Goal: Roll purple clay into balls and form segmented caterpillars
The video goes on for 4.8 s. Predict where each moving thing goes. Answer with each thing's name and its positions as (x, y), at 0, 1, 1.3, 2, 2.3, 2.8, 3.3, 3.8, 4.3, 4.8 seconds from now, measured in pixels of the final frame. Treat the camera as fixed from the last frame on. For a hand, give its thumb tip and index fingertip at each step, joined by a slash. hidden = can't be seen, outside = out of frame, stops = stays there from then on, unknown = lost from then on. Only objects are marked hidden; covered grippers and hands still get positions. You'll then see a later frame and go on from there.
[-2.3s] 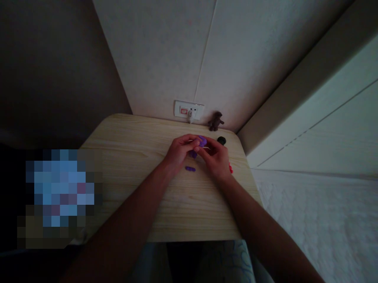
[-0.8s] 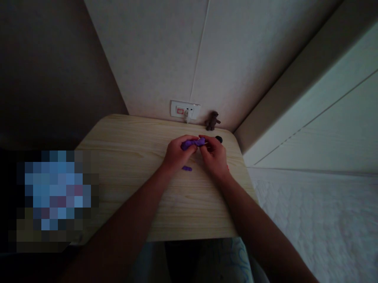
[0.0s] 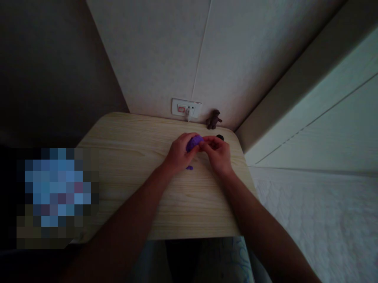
large purple clay lump: (194, 142) (192, 144) (190, 145) (187, 142) (181, 139) (180, 139) (176, 136) stops
left hand: (199, 145)/(199, 136) (198, 141)/(197, 142) (198, 141)/(196, 143) (194, 142)/(195, 143) (186, 137)/(187, 137) (183, 138)/(183, 129) (172, 133)/(174, 129) (162, 127)/(164, 127) (167, 128)/(169, 127) (184, 136)/(186, 134)

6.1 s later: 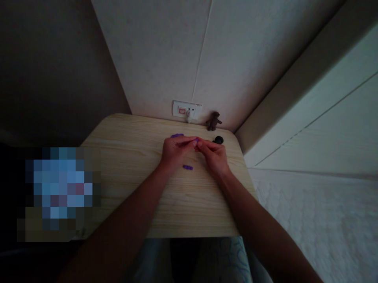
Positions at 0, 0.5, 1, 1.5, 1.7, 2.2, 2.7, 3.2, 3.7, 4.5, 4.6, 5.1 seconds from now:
left hand: (199, 142)/(198, 137) (198, 143)/(198, 136) (202, 145)/(200, 140) (199, 141)/(198, 140) (197, 141)/(196, 137) (201, 145)/(197, 140) (196, 142)/(194, 137) (190, 138)/(191, 136) (189, 136)/(190, 136) (188, 137)/(190, 136) (188, 138)/(191, 137) (200, 140)/(199, 139)
right hand: (198, 143)/(196, 140) (196, 145)/(193, 138) (198, 146)/(196, 144) (195, 146)/(192, 139) (197, 145)/(191, 142) (197, 147)/(194, 145) (195, 147)/(191, 143) (199, 147)/(193, 144) (194, 146)/(195, 146) (198, 143)/(192, 138) (197, 144)/(192, 139) (198, 145)/(194, 132)

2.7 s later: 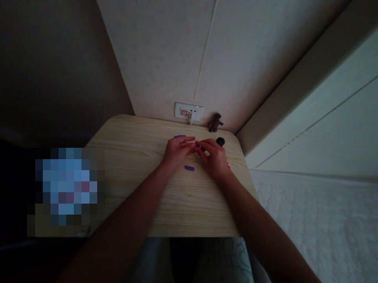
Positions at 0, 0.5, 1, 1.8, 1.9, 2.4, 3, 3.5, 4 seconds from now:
left hand: (197, 144)/(195, 138) (192, 139)/(192, 137) (190, 137)/(191, 137) (189, 139)/(192, 137) (190, 139)/(193, 138) (201, 142)/(200, 140) (201, 140)/(198, 141) (201, 140)/(199, 140) (201, 144)/(200, 141)
right hand: (196, 149)/(192, 144) (200, 148)/(194, 145) (195, 147)/(196, 147) (199, 145)/(193, 139) (198, 145)/(193, 140) (199, 147)/(196, 134) (198, 145)/(196, 145) (198, 146)/(196, 139) (198, 147)/(196, 142)

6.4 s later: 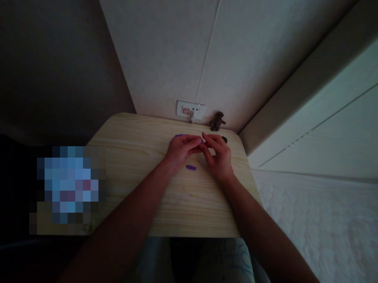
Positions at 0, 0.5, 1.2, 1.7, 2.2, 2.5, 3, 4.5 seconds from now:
small purple clay ball: (203, 141) (207, 140) (202, 142) (193, 147) hidden hidden hidden hidden
left hand: (203, 140)/(201, 139) (198, 132)/(198, 138) (203, 137)/(202, 142) (189, 125)/(202, 134) (202, 123)/(214, 123) (199, 97)/(222, 100) (190, 107)/(224, 99) (185, 115)/(209, 110)
right hand: (202, 144)/(198, 135) (204, 143)/(205, 136) (201, 145)/(199, 137) (194, 151)/(190, 139) (202, 137)/(200, 115) (209, 147)/(207, 98) (202, 134)/(197, 86) (170, 158)/(171, 121)

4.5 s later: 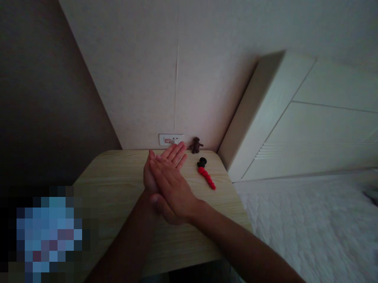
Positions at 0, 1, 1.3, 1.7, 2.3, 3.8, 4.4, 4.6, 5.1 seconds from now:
left hand: (163, 148)/(182, 140) (164, 148)/(189, 145) (142, 146)/(171, 142) (168, 154)/(173, 156) (169, 162)/(172, 165) stops
right hand: (152, 186)/(151, 155) (158, 168)/(153, 150) (168, 172)/(164, 160) (184, 158)/(180, 157) (181, 167)/(181, 162) (180, 170)/(184, 167) stops

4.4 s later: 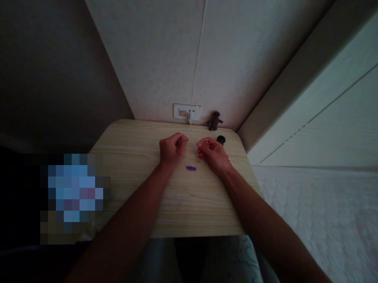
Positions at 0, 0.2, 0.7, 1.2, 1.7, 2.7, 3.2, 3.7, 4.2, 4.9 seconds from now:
large purple clay lump: hidden hidden hidden hidden hidden hidden hidden (183, 139) (182, 140) (193, 139)
left hand: (185, 137)/(188, 142) (185, 137)/(188, 142) (185, 137)/(188, 142) (185, 137)/(188, 142) (185, 137)/(188, 142) (185, 137)/(188, 142) (185, 137)/(188, 142) (177, 133)/(182, 136) (183, 142)/(184, 135) (194, 141)/(197, 135)
right hand: (197, 144)/(200, 144) (197, 145)/(196, 143) (196, 144)/(198, 143) (196, 145)/(197, 145) (193, 148)/(197, 147) (195, 145)/(197, 148) (196, 144)/(194, 143) (195, 146)/(195, 140) (194, 153)/(194, 150) (195, 143)/(194, 135)

